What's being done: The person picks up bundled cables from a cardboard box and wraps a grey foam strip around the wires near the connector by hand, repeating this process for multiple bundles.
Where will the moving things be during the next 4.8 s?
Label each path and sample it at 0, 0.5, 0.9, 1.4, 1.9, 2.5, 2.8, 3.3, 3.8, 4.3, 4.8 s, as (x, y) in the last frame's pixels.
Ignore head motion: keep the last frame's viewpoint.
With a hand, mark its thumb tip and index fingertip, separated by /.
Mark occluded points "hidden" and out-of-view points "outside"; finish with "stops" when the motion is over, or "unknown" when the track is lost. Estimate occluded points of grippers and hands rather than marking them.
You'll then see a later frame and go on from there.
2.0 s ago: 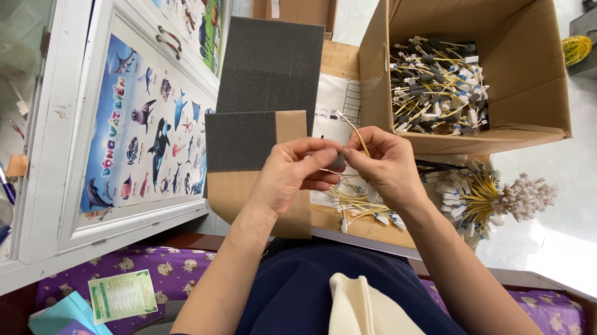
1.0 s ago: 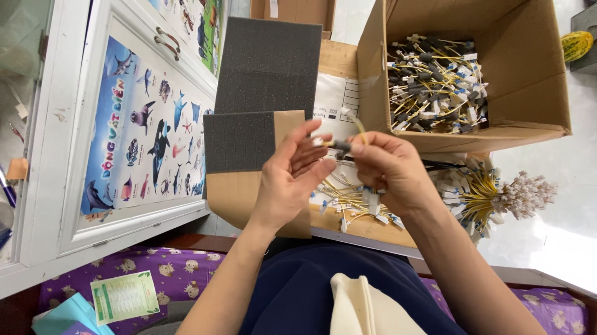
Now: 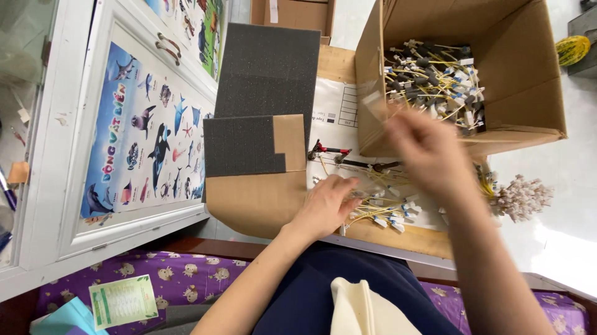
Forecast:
yellow cable with white connectors: (392, 119) (326, 149) (329, 151) (332, 153) (332, 152) (336, 152) (337, 151) (337, 153) (338, 158) (329, 169) (329, 170)
grey foam strip: (280, 163) (280, 163) (280, 163) (280, 163) (279, 164) (327, 170) (334, 162) (336, 160) (328, 157) (319, 168) hidden
left hand: (356, 199)/(355, 184) (333, 223)/(338, 222) (303, 201)/(309, 196) (283, 178)/(290, 170) (278, 169)/(282, 158) (315, 174)/(308, 162) (325, 171)/(323, 166) (329, 155)/(325, 158) (290, 142)/(333, 151) (296, 153)/(313, 138) (328, 175)/(325, 136)
right hand: (390, 126)/(387, 109) (330, 154)/(327, 150) (335, 156)/(332, 147) (336, 159)/(335, 145) (337, 159)/(339, 152) (343, 157)/(342, 152) (344, 157)/(342, 151) (345, 160)/(341, 151) (345, 164)/(344, 158) (337, 176)/(332, 166) (348, 165)/(347, 170)

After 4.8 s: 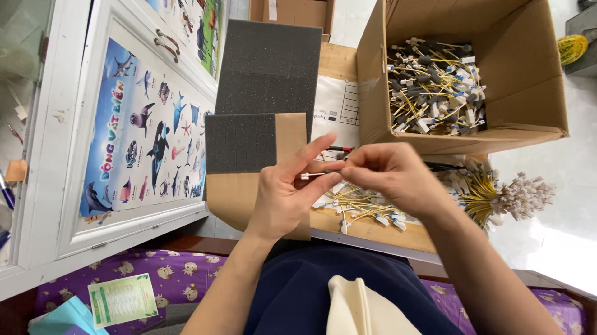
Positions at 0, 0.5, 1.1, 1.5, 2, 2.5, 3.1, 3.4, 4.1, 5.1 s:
yellow cable with white connectors: hidden (355, 190) (335, 146) (337, 149) (336, 151) (338, 150) (339, 151) (337, 149) (340, 152) (337, 162)
grey foam strip: hidden hidden hidden hidden (271, 126) (308, 157) (334, 158) (335, 158) (335, 154) (330, 164)
left hand: (333, 176)/(330, 137) (323, 208)/(320, 203) (342, 214)/(342, 208) (270, 122)/(276, 107) (269, 133)/(262, 122) (296, 160)/(294, 159) (332, 165)/(326, 166) (332, 167)/(325, 169) (332, 160)/(327, 165) (302, 146)/(338, 154)
right hand: (353, 166)/(352, 171) (364, 191)/(370, 204) (343, 146)/(343, 142) (346, 156)/(341, 145) (344, 156)/(341, 146) (346, 155)/(345, 147) (349, 156)/(346, 147) (347, 155)/(344, 147) (348, 155)/(344, 147) (350, 168)/(345, 156)

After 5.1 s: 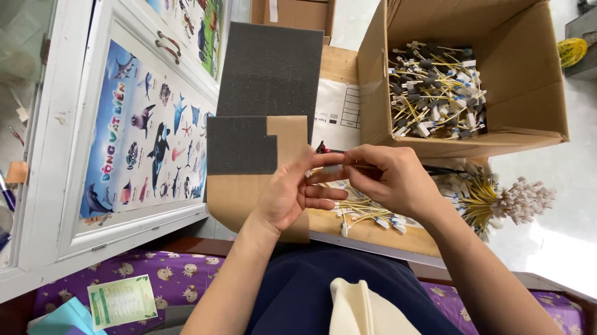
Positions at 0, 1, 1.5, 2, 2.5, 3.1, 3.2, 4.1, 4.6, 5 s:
yellow cable with white connectors: hidden hidden (357, 183) (329, 155) (335, 156) (334, 152) (335, 153) (339, 155) (340, 156) (344, 160)
grey foam strip: hidden hidden hidden hidden hidden hidden (273, 147) (334, 163) stops
left hand: (303, 151)/(338, 159) (339, 181)/(337, 148) (343, 196)/(334, 191) (348, 226)/(340, 223) (270, 156)/(271, 134) (270, 158)/(270, 129) (270, 159)/(271, 136) (325, 171)/(324, 167) (330, 164)/(329, 165) (318, 160)/(332, 171)
right hand: (350, 173)/(346, 161) (355, 171)/(353, 175) (366, 179)/(370, 196) (343, 163)/(336, 152) (347, 166)/(335, 137) (341, 160)/(341, 152) (342, 160)/(341, 152) (345, 160)/(343, 153) (346, 160)/(343, 153) (348, 160)/(350, 151)

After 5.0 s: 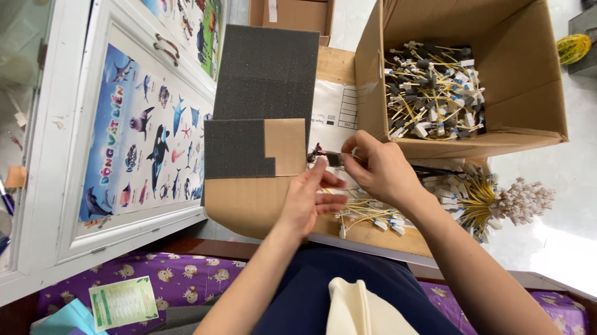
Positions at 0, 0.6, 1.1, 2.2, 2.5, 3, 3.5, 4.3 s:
yellow cable with white connectors: (341, 158) (341, 170) (338, 178) hidden hidden hidden hidden hidden
yellow cable with white connectors: hidden hidden hidden (327, 186) (324, 148) (333, 153) stops
grey foam strip: (333, 159) (331, 171) (326, 178) hidden hidden hidden hidden hidden
grey foam strip: (270, 167) (270, 167) (270, 167) (270, 167) (269, 168) (269, 169) (328, 166) (332, 159)
left hand: (316, 159)/(330, 170) (329, 167)/(335, 150) (320, 168)/(327, 142) (314, 174)/(311, 169) (282, 151)/(283, 150) (273, 174)/(266, 169) (319, 177)/(317, 169) (328, 153)/(325, 160)
right hand: (345, 159)/(347, 150) (348, 173)/(347, 170) (347, 186)/(345, 177) (336, 181)/(328, 172) (329, 150)/(330, 146) (342, 158)/(342, 152) stops

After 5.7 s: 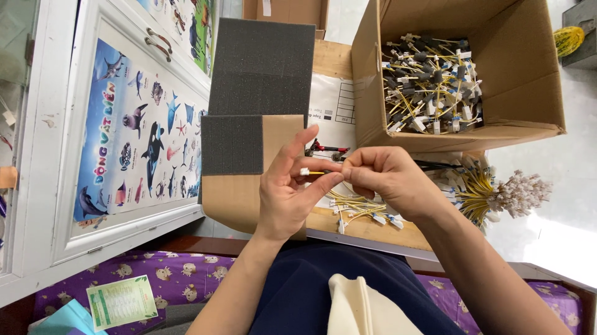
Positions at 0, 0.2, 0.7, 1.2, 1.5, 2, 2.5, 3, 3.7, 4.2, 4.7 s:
yellow cable with white connectors: (334, 172) (358, 156) hidden hidden hidden hidden hidden hidden hidden hidden hidden
bunch of yellow cables with white connectors: hidden hidden hidden hidden hidden hidden (382, 175) (369, 169) (355, 153) (341, 152) (348, 150)
grey foam strip: hidden hidden hidden (255, 131) (258, 132) (259, 137) (261, 134) (270, 147) (286, 144) (292, 135) (331, 162)
left hand: (338, 181)/(313, 128) (323, 155)/(306, 121) (261, 127)/(262, 113) (259, 135)/(249, 125) (263, 136)/(250, 121) (274, 142)/(251, 128) (275, 135)/(253, 132) (289, 150)/(266, 145) (303, 146)/(282, 143) (298, 148)/(284, 139) (326, 169)/(324, 171)
right hand: (346, 169)/(348, 179) (358, 156)/(358, 161) (365, 182)/(357, 171) (336, 191)/(330, 184) (423, 124)/(428, 115) (376, 187)/(374, 176) (377, 181)/(377, 176) (357, 176)/(352, 167) (337, 157)/(341, 154) (333, 157)/(341, 147) (339, 155)/(339, 150)

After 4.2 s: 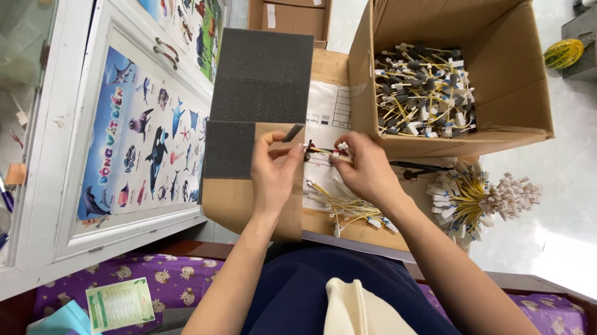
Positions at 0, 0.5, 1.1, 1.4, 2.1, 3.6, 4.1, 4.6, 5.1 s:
bunch of yellow cables with white connectors: (340, 151) (347, 149) (351, 150) (355, 150) (362, 162) (404, 162) (354, 144) (348, 152) (345, 153)
grey foam strip: (293, 133) (331, 161) (334, 157) (332, 155) (328, 164) hidden hidden hidden hidden
left hand: (298, 146)/(285, 137) (325, 168)/(324, 169) (327, 153)/(326, 161) (320, 151)/(331, 173) (329, 165)/(330, 144) (394, 154)/(395, 139) (317, 137)/(319, 133) (264, 132)/(267, 121) (253, 141)/(243, 127)
right hand: (333, 155)/(340, 147) (338, 154)/(339, 150) (341, 153)/(341, 149) (344, 154)/(346, 149) (345, 167)/(344, 166) (397, 164)/(387, 163) (333, 146)/(333, 134) (334, 157)/(340, 149) (332, 158)/(338, 151)

